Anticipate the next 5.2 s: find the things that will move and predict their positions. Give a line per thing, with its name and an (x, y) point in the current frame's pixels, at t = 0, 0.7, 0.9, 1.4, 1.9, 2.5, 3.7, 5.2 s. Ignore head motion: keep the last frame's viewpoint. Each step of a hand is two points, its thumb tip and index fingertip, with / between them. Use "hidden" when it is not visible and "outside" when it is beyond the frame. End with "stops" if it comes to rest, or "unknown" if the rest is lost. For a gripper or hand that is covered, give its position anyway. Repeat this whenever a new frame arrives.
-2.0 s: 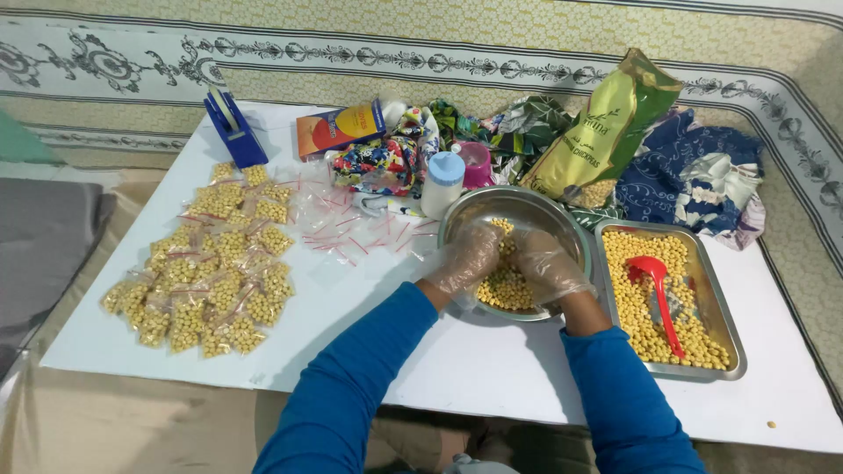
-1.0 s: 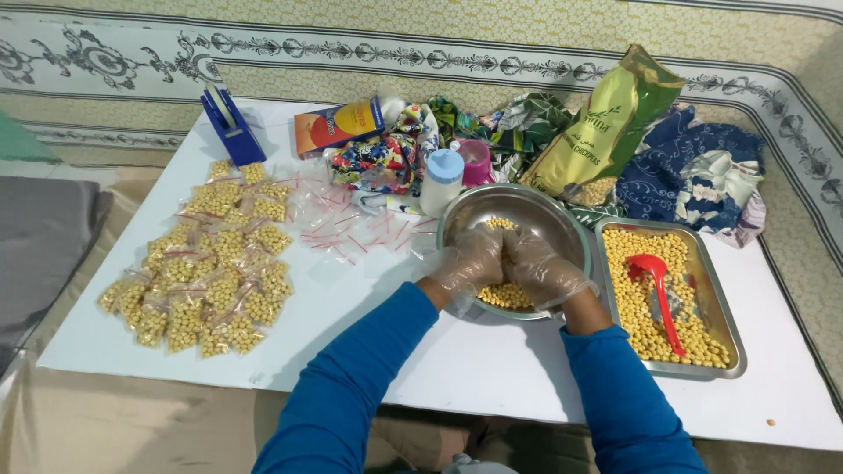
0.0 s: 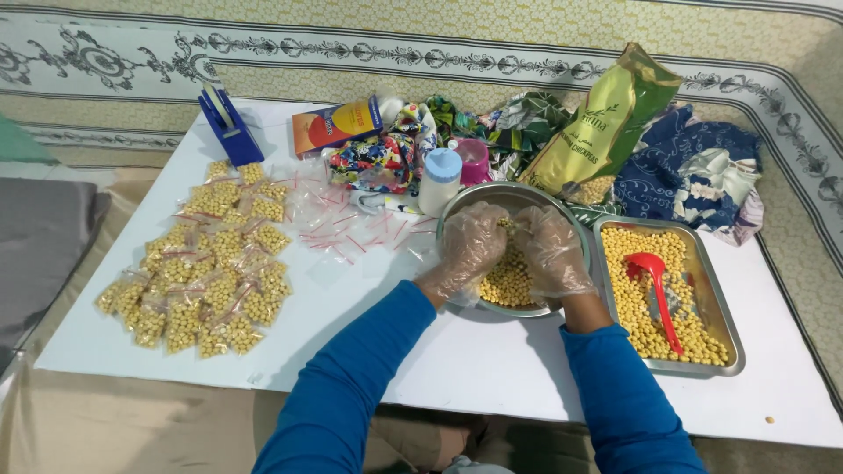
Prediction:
left hand: (498, 226)/(505, 217) (500, 262)/(508, 264) (494, 245)/(495, 249) (504, 223)/(509, 215) (491, 272)/(492, 253) (496, 235)/(499, 238) (511, 226)/(512, 226) (366, 231)/(366, 229)
right hand: (517, 230)/(518, 221) (498, 286)/(493, 255) (504, 269)/(503, 248) (518, 223)/(516, 221) (496, 281)/(511, 235) (506, 245)/(519, 243) (510, 232)/(512, 230) (371, 239)/(365, 230)

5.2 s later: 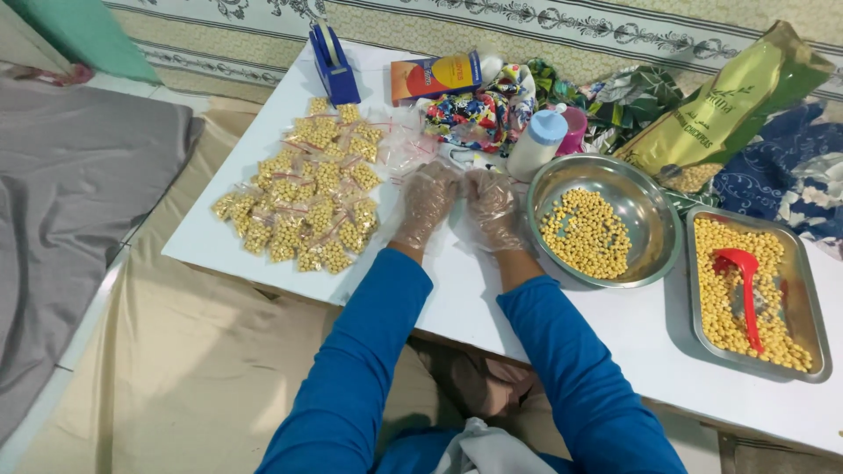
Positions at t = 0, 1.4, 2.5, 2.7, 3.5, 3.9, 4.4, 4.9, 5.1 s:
small clear zip bag with red seal: (461, 182) (529, 159) (618, 198) stops
left hand: (452, 182)/(452, 181) (505, 172)/(502, 154) (624, 212)/(634, 178) (624, 206)/(624, 176) (623, 218)/(627, 172) (623, 219)/(627, 174) (622, 221)/(630, 175) (641, 194)/(632, 162) (636, 190)/(624, 165)
right hand: (465, 187)/(462, 178) (552, 179)/(547, 152) (621, 199)/(624, 186) (622, 194)/(626, 182) (627, 193)/(622, 193) (629, 193)/(623, 196) (632, 194)/(626, 195) (613, 196)/(609, 196) (608, 195)/(607, 194)

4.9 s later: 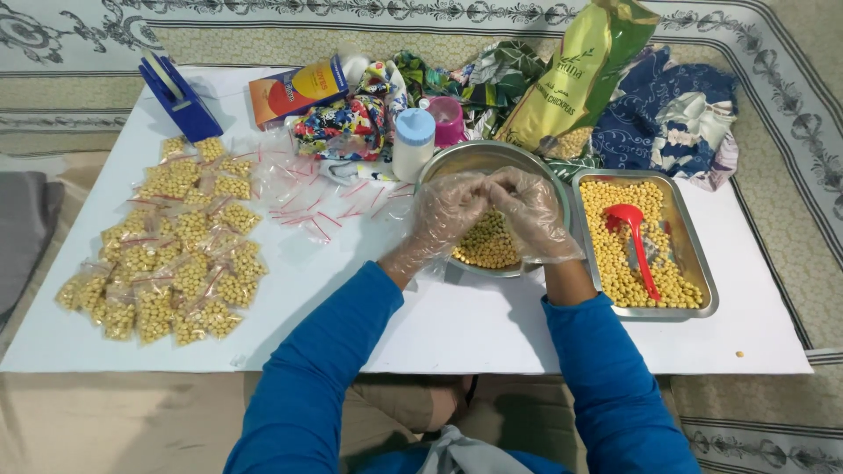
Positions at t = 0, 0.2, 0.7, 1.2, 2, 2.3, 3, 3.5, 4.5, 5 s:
left hand: (503, 183)/(485, 153) (499, 178)/(481, 156) (491, 174)/(475, 168) (488, 178)/(477, 174) (468, 180)/(475, 166) (484, 215)/(492, 169) (479, 197)/(479, 180) (493, 194)/(477, 163) (484, 202)/(477, 185) (482, 205)/(479, 187)
right hand: (479, 189)/(476, 190) (474, 190)/(474, 189) (477, 189)/(479, 190) (477, 190)/(479, 186) (499, 193)/(495, 179) (491, 200)/(491, 176) (493, 176)/(503, 167) (480, 229)/(491, 214) (474, 197)/(470, 178) (493, 183)/(478, 170)

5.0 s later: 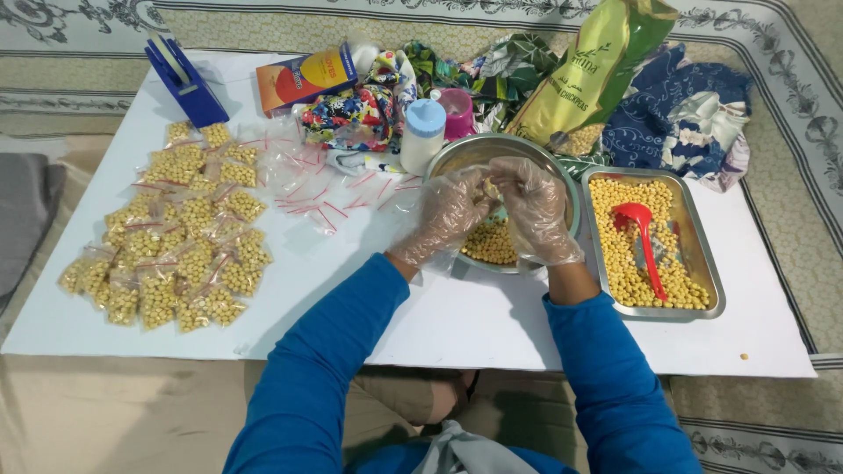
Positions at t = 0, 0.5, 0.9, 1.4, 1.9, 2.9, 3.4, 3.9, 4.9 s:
left hand: (491, 199)/(488, 180) (500, 192)/(498, 178) (484, 192)/(484, 185) (499, 205)/(502, 170) (498, 200)/(501, 170) (504, 192)/(488, 156) (497, 196)/(494, 174) stops
right hand: (504, 176)/(489, 162) (483, 185)/(491, 164) (516, 181)/(519, 161) (495, 188)/(495, 160) (500, 177)/(508, 156) (487, 228)/(491, 214) (491, 185)/(492, 170) (502, 177)/(499, 158) (508, 188)/(506, 173)

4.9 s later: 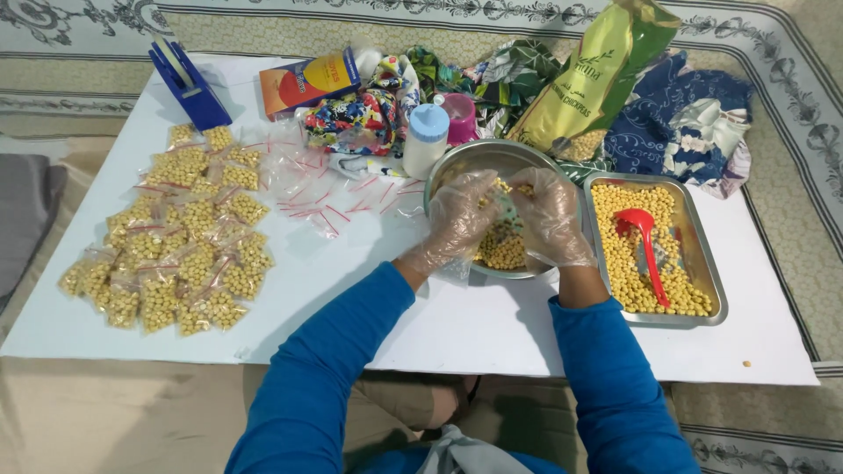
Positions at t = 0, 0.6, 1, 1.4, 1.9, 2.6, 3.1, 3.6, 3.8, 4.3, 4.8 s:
small clear zip bag with red seal: (494, 192) (501, 195) (495, 194) (498, 198) (497, 198) (495, 201) (369, 225) (194, 259) (187, 252) (198, 251) (209, 250)
left hand: (496, 207)/(492, 177) (493, 202)/(491, 188) (499, 198)/(493, 168) (491, 186)/(495, 179) (500, 182)/(496, 176) (492, 183)/(497, 180) (334, 211)/(342, 208) (120, 258)/(132, 259) (110, 271)/(100, 252) (188, 270)/(160, 239) (144, 266)/(132, 247)
right hand: (511, 194)/(509, 179) (504, 192)/(492, 179) (503, 187)/(503, 182) (500, 187)/(505, 184) (498, 184)/(500, 170) (499, 189)/(497, 212) (352, 223)/(367, 243) (184, 238)/(197, 240) (169, 225)/(173, 231) (172, 249)/(163, 230) (232, 222)/(211, 203)

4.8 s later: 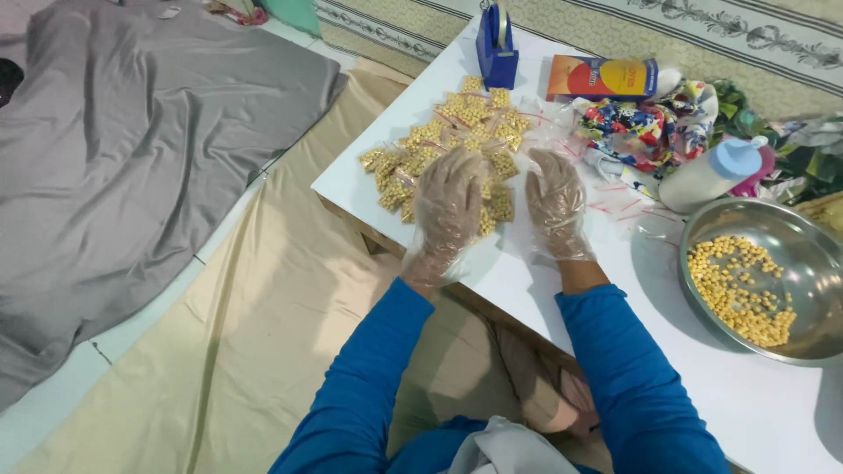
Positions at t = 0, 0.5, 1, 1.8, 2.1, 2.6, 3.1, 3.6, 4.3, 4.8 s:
small clear zip bag with red seal: hidden hidden (593, 199) (620, 200) (674, 226) (810, 261) (818, 259) (802, 244) (788, 248) (788, 262)
left hand: (477, 177)/(481, 159) (581, 210)/(575, 196) (586, 200)/(581, 192) (615, 187)/(626, 162) (682, 228)/(693, 188) (822, 264)/outside (827, 275)/outside (835, 258)/(828, 215) (825, 264)/(824, 221) (827, 282)/(834, 237)
right hand: (532, 173)/(532, 151) (596, 212)/(603, 194) (591, 210)/(603, 189) (630, 202)/(630, 200) (695, 224)/(693, 224) outside/(839, 261) (820, 255)/(819, 255) (790, 266)/(805, 256) (731, 320)/(746, 295) (738, 321)/(739, 305)

